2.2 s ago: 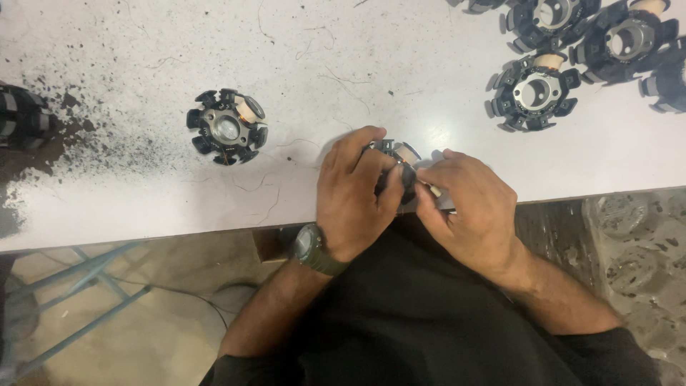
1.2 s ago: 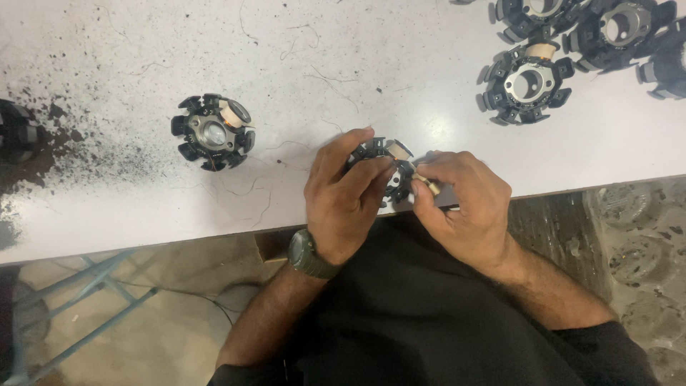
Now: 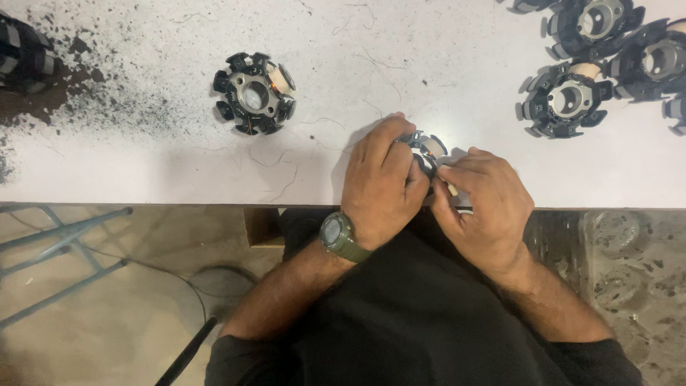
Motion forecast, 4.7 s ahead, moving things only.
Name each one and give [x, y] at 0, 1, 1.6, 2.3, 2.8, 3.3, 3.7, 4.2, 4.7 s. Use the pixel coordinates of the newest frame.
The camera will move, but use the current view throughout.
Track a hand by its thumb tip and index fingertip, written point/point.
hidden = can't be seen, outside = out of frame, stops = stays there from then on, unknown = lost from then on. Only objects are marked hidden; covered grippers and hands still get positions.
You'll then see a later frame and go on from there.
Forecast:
small blade with taped handle: [447, 183] [470, 174] [463, 176] hidden hidden hidden hidden [540, 143] [576, 140]
black stator with taped coil: [416, 163] [417, 167] [418, 171] [419, 174] [425, 179] [419, 178] [419, 178] [516, 152] [547, 117]
black stator with taped coil: [254, 93] [254, 93] [254, 93] [254, 93] [254, 93] [254, 93] [254, 93] [260, 100] [415, 173]
left hand: [411, 162]/[409, 154] [410, 169]/[401, 151] [415, 158]/[418, 149] [407, 169]/[412, 160] [416, 165]/[417, 153] [405, 169]/[404, 163] [409, 176]/[404, 169] [297, 131]/[249, 18] [438, 199]/[437, 146]
right hand: [435, 177]/[446, 169] [463, 172]/[480, 163] [453, 173]/[463, 166] [449, 174]/[461, 161] [447, 188]/[461, 181] [440, 185]/[452, 174] [433, 183]/[441, 172] [535, 150]/[550, 139] [565, 140]/[589, 130]

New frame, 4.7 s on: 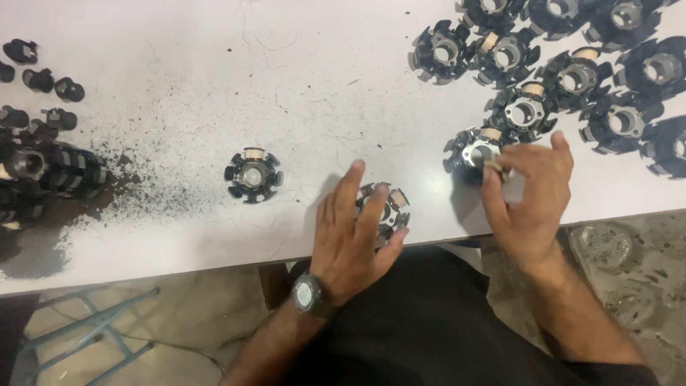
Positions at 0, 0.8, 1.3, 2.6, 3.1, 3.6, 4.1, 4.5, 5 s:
small blade with taped handle: [496, 167] [410, 224] [409, 217] [407, 217] [417, 206] [416, 207] [416, 205] [415, 214] [414, 224]
left hand: [401, 231]/[382, 189] [379, 210]/[377, 201] [386, 206]/[378, 197] [383, 208]/[376, 201] [375, 213]/[364, 202] [378, 208]/[375, 189] [376, 220]/[378, 208] [381, 221]/[385, 205] [381, 209]/[378, 203]
right hand: [490, 168]/[502, 158] [403, 221]/[406, 211] [405, 216]/[406, 206] [402, 216]/[401, 207] [413, 206]/[418, 195] [409, 205]/[412, 198] [407, 204]/[410, 196] [407, 203]/[411, 195] [405, 222]/[408, 215]

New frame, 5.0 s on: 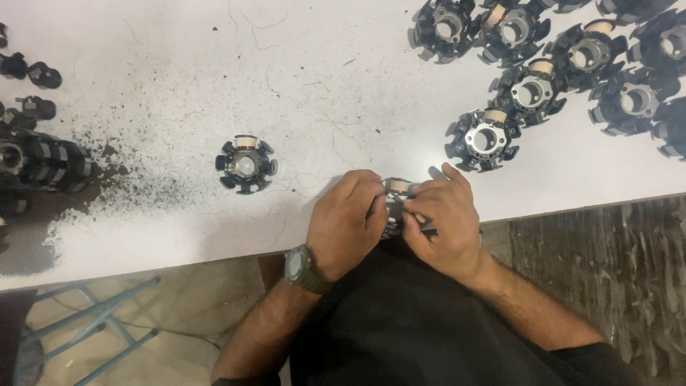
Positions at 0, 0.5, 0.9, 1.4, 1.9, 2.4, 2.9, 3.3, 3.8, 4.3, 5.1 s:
small blade with taped handle: [416, 214] [413, 222] [414, 208] [470, 161] [439, 197] [413, 209] stops
black stator with taped coil: [390, 207] [390, 211] [397, 206] [447, 164] [454, 154] stops
black stator with taped coil: [245, 164] [245, 164] [245, 164] [344, 186] [380, 191] stops
left hand: [382, 199]/[379, 193] [375, 212]/[374, 202] [364, 207]/[359, 204] [373, 212]/[336, 128] [388, 196]/[383, 178] [376, 195]/[376, 186] [379, 207]/[376, 188] [361, 192]/[350, 192] [378, 203]/[376, 179] [373, 196]/[369, 188] [379, 196]/[373, 191]
right hand: [406, 212]/[411, 205] [404, 218]/[407, 211] [411, 208]/[409, 199] [464, 163]/[468, 152] [435, 197]/[445, 186] [404, 205]/[408, 194] [403, 206]/[407, 199] [403, 204]/[406, 194] [407, 204]/[411, 197] [401, 204]/[401, 194] [402, 204]/[404, 194]

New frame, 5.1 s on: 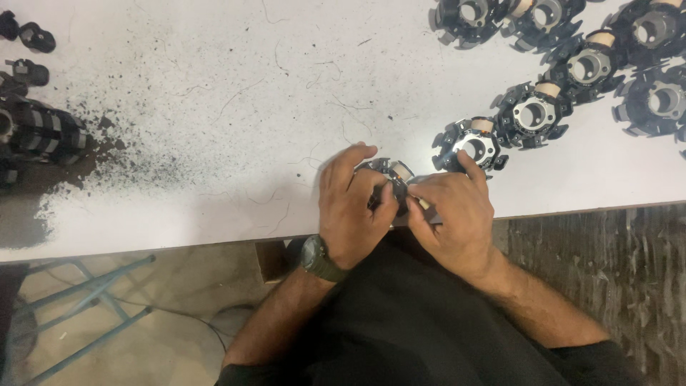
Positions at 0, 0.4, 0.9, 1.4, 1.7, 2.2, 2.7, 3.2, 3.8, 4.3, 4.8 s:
small blade with taped handle: [419, 200] [414, 200] [417, 200] [416, 201] [416, 202] [416, 204] [433, 201] [424, 202] [414, 204] [410, 205] [424, 194]
right hand: [410, 198]/[413, 189] [408, 200]/[410, 187] [408, 198]/[411, 187] [406, 200]/[409, 189] [408, 201]/[410, 189] [406, 203]/[408, 190] [422, 200]/[432, 192] [415, 203]/[424, 194] [406, 201]/[407, 192] [409, 205]/[406, 196] [416, 192]/[419, 182]

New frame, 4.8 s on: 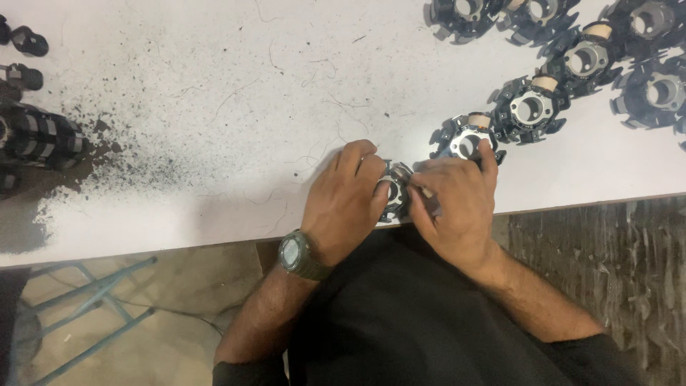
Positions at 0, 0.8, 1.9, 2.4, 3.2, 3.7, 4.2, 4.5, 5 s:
small blade with taped handle: [422, 191] hidden hidden hidden outside outside outside outside [301, 178]
black stator with taped coil: [528, 108] [528, 108] [528, 108] [528, 108] [528, 108] outside hidden hidden hidden
black stator with taped coil: [467, 144] [467, 144] [467, 144] [467, 144] [576, 66] outside hidden hidden hidden
black stator with taped coil: [385, 191] [389, 191] [388, 194] [406, 167] [543, 29] hidden hidden hidden hidden
black stator with taped coil: [584, 59] [584, 59] [584, 59] [584, 59] [584, 59] outside hidden hidden hidden
black stator with taped coil: [648, 21] [648, 21] [648, 21] [648, 21] [648, 21] outside hidden hidden hidden
black stator with taped coil: [537, 11] [537, 11] [537, 11] [537, 11] outside outside hidden hidden hidden
black stator core: [463, 7] [463, 7] [463, 7] [463, 7] outside outside hidden hidden hidden
black stator core: [658, 92] [658, 92] [658, 92] [658, 92] outside outside hidden hidden hidden
black stator with taped coil: hidden outside outside outside outside outside outside outside [62, 71]
stack of black stators: [49, 139] [49, 139] [49, 139] [49, 139] [49, 139] [49, 139] [49, 139] [49, 139] [93, 70]
left hand: [386, 186]/[378, 168] [373, 183]/[375, 182] [372, 197]/[368, 196] [426, 217]/[403, 160] [567, 95]/outside outside [359, 250]/[349, 191] [229, 235]/[205, 202] [120, 76]/[38, 51]
right hand: [414, 188]/[417, 179] [412, 186]/[413, 172] [403, 201]/[403, 191] [422, 173]/[420, 150] outside outside outside outside [305, 180]/[307, 183]

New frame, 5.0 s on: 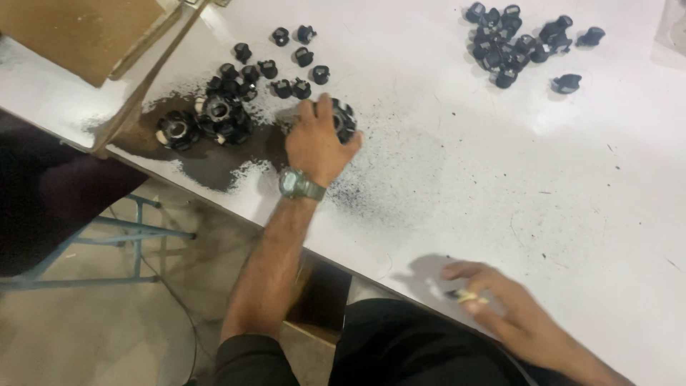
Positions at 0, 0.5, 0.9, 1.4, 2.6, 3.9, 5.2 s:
small blade with taped handle: [463, 296] [615, 335] [632, 368] [606, 355] [581, 360] [579, 360] [588, 357]
black stator with taped coil: [327, 117] [407, 208] [538, 336] [549, 335] [540, 328] stops
stack of black stators: [337, 123] [403, 213] stops
left hand: [359, 140]/[326, 100] [427, 244]/[423, 164] [539, 377]/[581, 305] [565, 353]/[555, 328] [551, 334]/[550, 325] [552, 334]/[547, 326] [546, 335]/[541, 317]
right hand: [469, 301]/[464, 302] [613, 351]/[614, 347] [625, 379]/[654, 378] [591, 358]/[614, 351] [567, 352]/[585, 349] [564, 350]/[582, 348] [578, 353]/[596, 353]

